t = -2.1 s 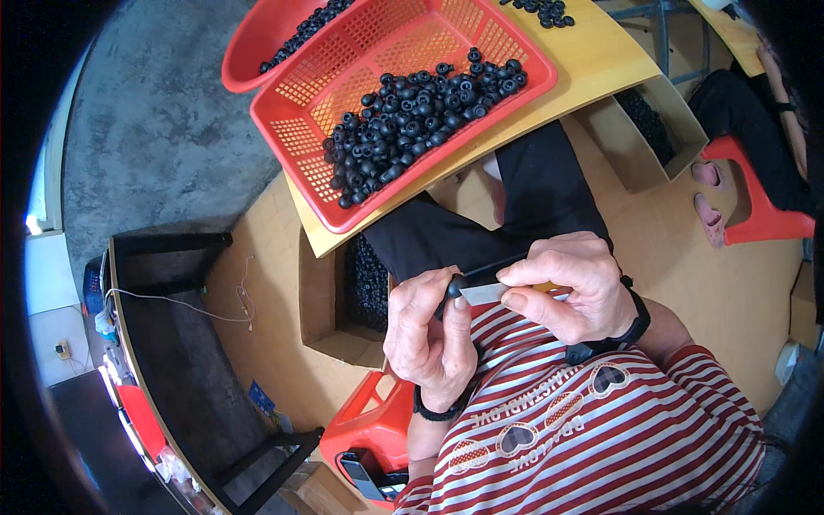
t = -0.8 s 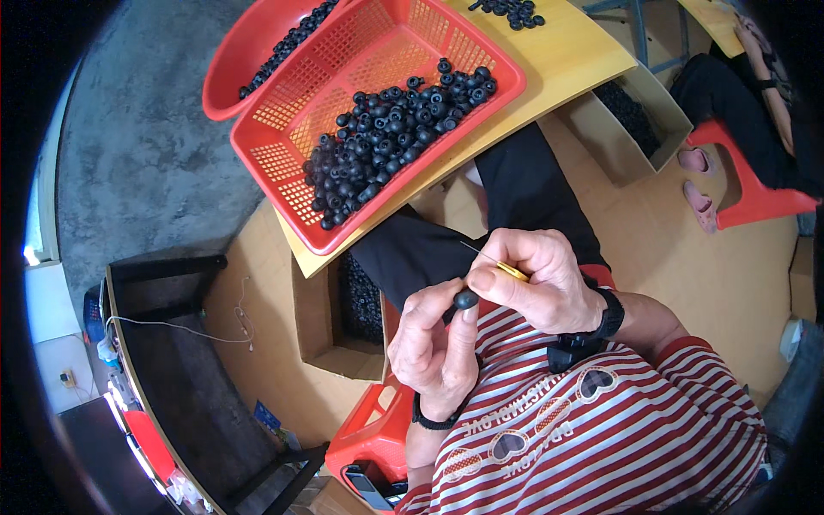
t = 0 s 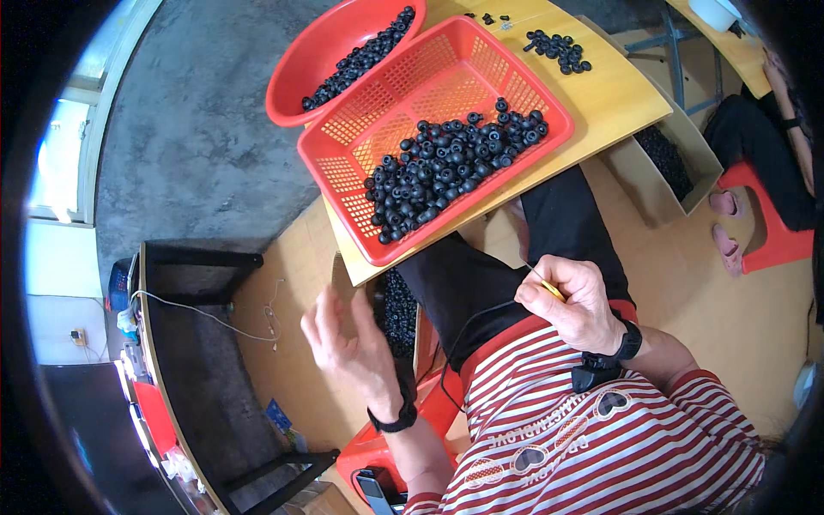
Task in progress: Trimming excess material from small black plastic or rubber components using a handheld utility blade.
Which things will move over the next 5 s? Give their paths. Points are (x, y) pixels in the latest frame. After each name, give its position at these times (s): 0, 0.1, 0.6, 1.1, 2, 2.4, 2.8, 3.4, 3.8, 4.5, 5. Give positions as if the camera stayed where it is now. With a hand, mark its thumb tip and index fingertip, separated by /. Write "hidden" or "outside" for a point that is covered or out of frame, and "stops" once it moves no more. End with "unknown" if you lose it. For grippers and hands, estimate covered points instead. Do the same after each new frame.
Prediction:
yellow-handled utility blade: (546, 285) (547, 285) (546, 288) (552, 285) (549, 289) (537, 294) (531, 317) (530, 318) (537, 258) (532, 323) (531, 320)
small black rounded component: hidden hidden hidden (512, 297) (516, 305) (494, 305) (484, 308) (480, 313) (507, 330) (481, 317) (482, 316)
left hand: (350, 299)/(328, 289) (380, 263)/(360, 248) (413, 193)/(402, 187) (517, 311)/(506, 288) (518, 311)/(511, 293) (495, 314)/(483, 297) (483, 315)/(473, 298) (477, 319)/(469, 302) (510, 334)/(500, 321) (483, 321)/(473, 307) (482, 322)/(473, 306)
right hand: (519, 292)/(534, 307) (519, 293)/(534, 308) (521, 295)/(534, 309) (520, 295)/(524, 286) (525, 298)/(527, 300) (537, 297)/(534, 287) (527, 325)/(526, 309) (525, 327)/(526, 316) (538, 262)/(538, 264) (529, 333)/(530, 316) (527, 329)/(529, 313)

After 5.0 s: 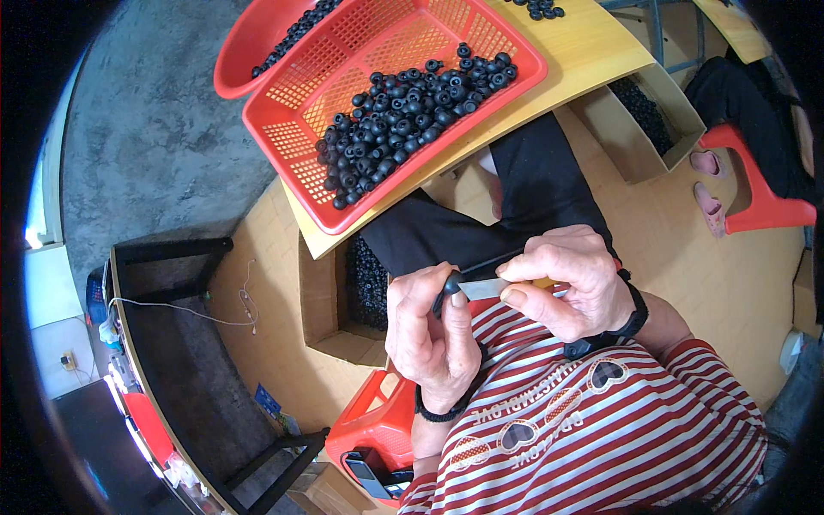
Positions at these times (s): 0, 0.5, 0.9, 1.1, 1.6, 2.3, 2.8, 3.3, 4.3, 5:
yellow-handled utility blade: (510, 286) (519, 195) (521, 252) (527, 253) (532, 240) (541, 224) (537, 225) (540, 227) (539, 238) (529, 233)
small black rounded component: (453, 283) (477, 290) (485, 281) (490, 280) (488, 274) (376, 286) hidden hidden hidden hidden
small black rounded component: hidden hidden hidden hidden hidden hidden hidden hidden (490, 262) (470, 273)
left hand: (454, 289)/(442, 272) (480, 294)/(470, 282) (488, 287)/(476, 270) (492, 288)/(477, 270) (494, 287)/(477, 252) (385, 288)/(370, 280) (362, 192)/(354, 176) (397, 134)/(388, 123) (485, 275)/(473, 250) (474, 282)/(459, 268)
right hand: (507, 296)/(507, 277) (522, 212)/(520, 217) (490, 280)/(502, 274) (497, 274)/(512, 275) (501, 257)/(505, 268) (509, 233)/(517, 258) (509, 234)/(516, 255) (512, 232)/(525, 255) (496, 264)/(502, 256) (518, 239)/(506, 237)

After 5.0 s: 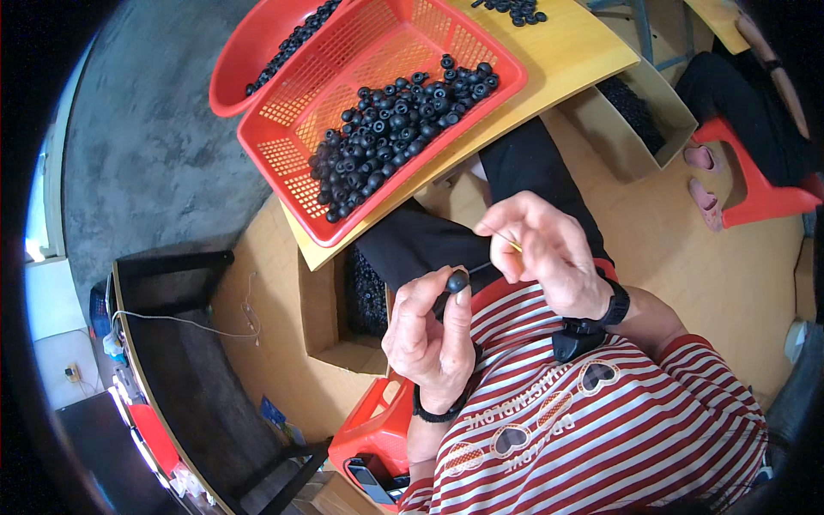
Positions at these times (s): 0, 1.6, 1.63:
yellow-handled utility blade: (510, 241) (481, 223) (484, 219)
small black rounded component: (457, 281) (472, 311) (461, 304)
left hand: (461, 290)/(445, 277) (467, 314)/(451, 299) (475, 318)/(460, 303)
right hand: (498, 247)/(488, 245) (489, 241)/(493, 241) (491, 226)/(494, 230)

